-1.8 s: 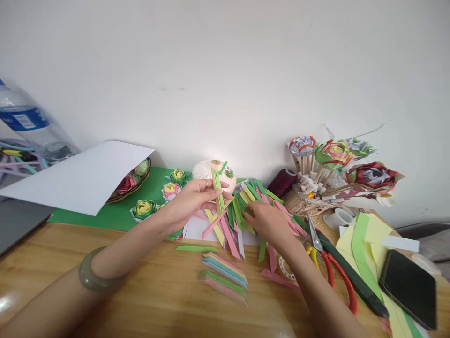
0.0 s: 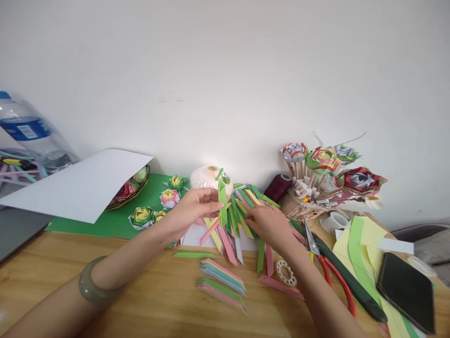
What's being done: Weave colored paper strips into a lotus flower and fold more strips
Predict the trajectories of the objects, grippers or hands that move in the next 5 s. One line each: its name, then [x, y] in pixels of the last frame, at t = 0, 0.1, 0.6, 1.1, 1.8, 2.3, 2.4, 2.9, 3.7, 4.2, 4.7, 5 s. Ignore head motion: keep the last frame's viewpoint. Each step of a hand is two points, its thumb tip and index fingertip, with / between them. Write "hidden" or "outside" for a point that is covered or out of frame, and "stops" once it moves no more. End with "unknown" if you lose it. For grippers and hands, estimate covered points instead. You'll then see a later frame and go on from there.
dark green folded paper strip: hidden hidden [252, 191] [228, 199] [222, 201] hidden hidden hidden hidden hidden hidden hidden
left hand: [226, 204]/[225, 203] [225, 205]/[224, 204] [226, 206]/[227, 200] [226, 202]/[226, 198] [222, 198]/[217, 195] [225, 200]/[224, 196] [228, 200]/[230, 196] [231, 204]/[229, 206] [223, 195]/[226, 191] [223, 197]/[224, 196] [227, 201]/[227, 194] [220, 198]/[219, 197]
right hand: [252, 215]/[251, 223] [250, 217]/[249, 226] [260, 199]/[261, 206] [231, 208]/[232, 217] [227, 206]/[220, 223] [227, 216]/[229, 232] [228, 215]/[232, 234] [223, 219]/[226, 236] [236, 206]/[242, 225] [239, 204]/[229, 200] [241, 204]/[232, 198] [233, 210]/[226, 197]

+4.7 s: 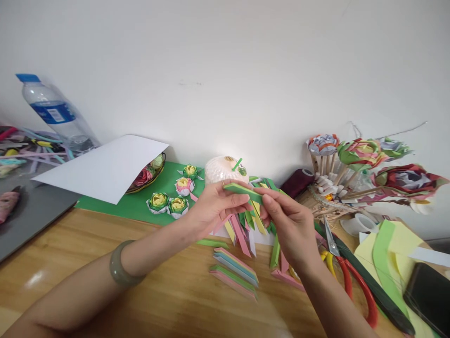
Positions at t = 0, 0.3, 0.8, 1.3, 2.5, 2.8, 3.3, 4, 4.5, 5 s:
bundle of folded paper strips, mostly green: [246, 192] [245, 193] [241, 198] [239, 198] [241, 202] [248, 211] [252, 211] [251, 218] [251, 226] [248, 225]
white folded paper strip: [252, 242] [252, 242] [252, 242] [252, 242] [279, 191] [255, 208] [255, 207] hidden hidden hidden
left hand: [249, 193]/[248, 185] [240, 190]/[240, 188] [237, 191]/[239, 190] [237, 191]/[238, 193] [243, 200]/[247, 197] [254, 207]/[255, 205] [260, 210]/[262, 206] [254, 204]/[255, 206] [255, 206]/[254, 210] [256, 208]/[255, 211]
right hand: [264, 197]/[253, 190] [254, 203]/[247, 189] [258, 203]/[251, 194] [251, 235]/[264, 244] [280, 197]/[280, 201] [256, 208]/[258, 214] [256, 212]/[259, 218] [246, 262]/[247, 184] [238, 264]/[240, 188] [231, 261]/[235, 188]

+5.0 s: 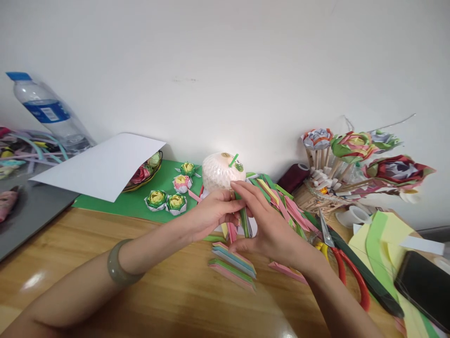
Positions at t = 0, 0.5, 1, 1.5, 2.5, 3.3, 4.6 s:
bundle of folded paper strips, mostly green: [244, 218] [243, 203] [235, 266] [232, 276] [229, 279] [227, 291] [235, 293]
left hand: [251, 201]/[251, 204] [251, 203]/[253, 206] [223, 269]/[219, 270] [220, 268]/[216, 280] [220, 279]/[216, 284] [216, 286]/[224, 285] [224, 284]/[226, 284]
right hand: [228, 252]/[231, 182] [248, 216]/[242, 206] [252, 263]/[245, 271] [245, 271]/[241, 280] [247, 279]/[238, 285] [243, 287]/[233, 295] [245, 262]/[242, 268]

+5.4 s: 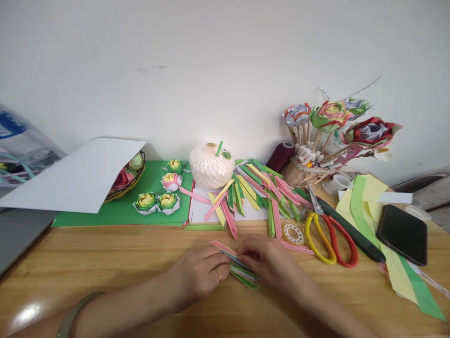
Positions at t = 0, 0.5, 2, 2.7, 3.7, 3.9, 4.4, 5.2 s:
bundle of folded paper strips, mostly green: [239, 271] [238, 270] [233, 247] [230, 245] [233, 252] [233, 254] [234, 253] [232, 250]
left hand: [227, 269]/[230, 268] [228, 266]/[233, 266] [221, 249]/[235, 239] [220, 248]/[232, 221] [221, 250]/[224, 247] [219, 248]/[222, 248] [219, 255]/[222, 257] [222, 244]/[230, 246]
right hand: [242, 255]/[238, 264] [244, 259]/[237, 264] [246, 252]/[236, 247] [241, 249]/[233, 232] [246, 254]/[236, 249] [245, 257]/[240, 256] [249, 247]/[237, 249] [245, 261]/[239, 258]

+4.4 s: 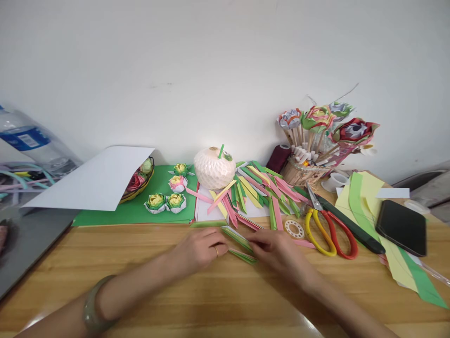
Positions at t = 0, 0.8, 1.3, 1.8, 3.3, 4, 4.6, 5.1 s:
bundle of folded paper strips, mostly green: [238, 246] [236, 244] [236, 245] [241, 250] [234, 245] [238, 249] [243, 216] [248, 186]
left hand: [225, 248]/[228, 250] [227, 238]/[235, 240] [227, 245]/[235, 243] [229, 244]/[232, 245] [229, 245]/[240, 239] [228, 251]/[236, 244] [247, 216]/[250, 194] [261, 173]/[261, 191]
right hand: [252, 240]/[241, 243] [249, 254]/[243, 252] [251, 258]/[240, 251] [255, 230]/[253, 224] [247, 255]/[237, 244] [247, 257]/[241, 249] [246, 217]/[241, 230] [261, 194]/[253, 185]

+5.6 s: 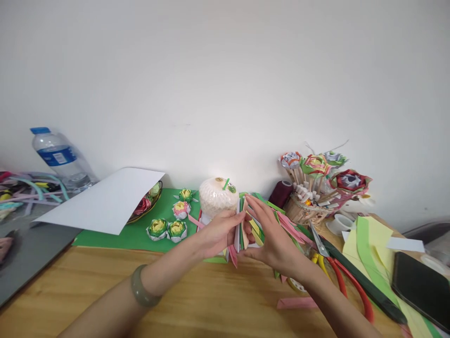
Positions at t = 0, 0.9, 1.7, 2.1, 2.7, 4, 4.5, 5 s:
bundle of folded paper strips, mostly green: [241, 223] [240, 222] [247, 232] [246, 234] [238, 245] [243, 223] [240, 214] [238, 211]
left hand: [250, 211]/[250, 221] [249, 209]/[250, 219] [254, 225]/[252, 242] [252, 218]/[263, 240] [253, 222]/[257, 232] [258, 223]/[262, 229] [249, 211]/[255, 214] [248, 209]/[246, 225]
right hand: [240, 250]/[245, 197] [243, 245]/[249, 194] [259, 227]/[256, 217] [258, 228]/[260, 228] [249, 244]/[252, 250] [260, 222]/[246, 213] [237, 244]/[247, 198] [235, 248]/[242, 203]

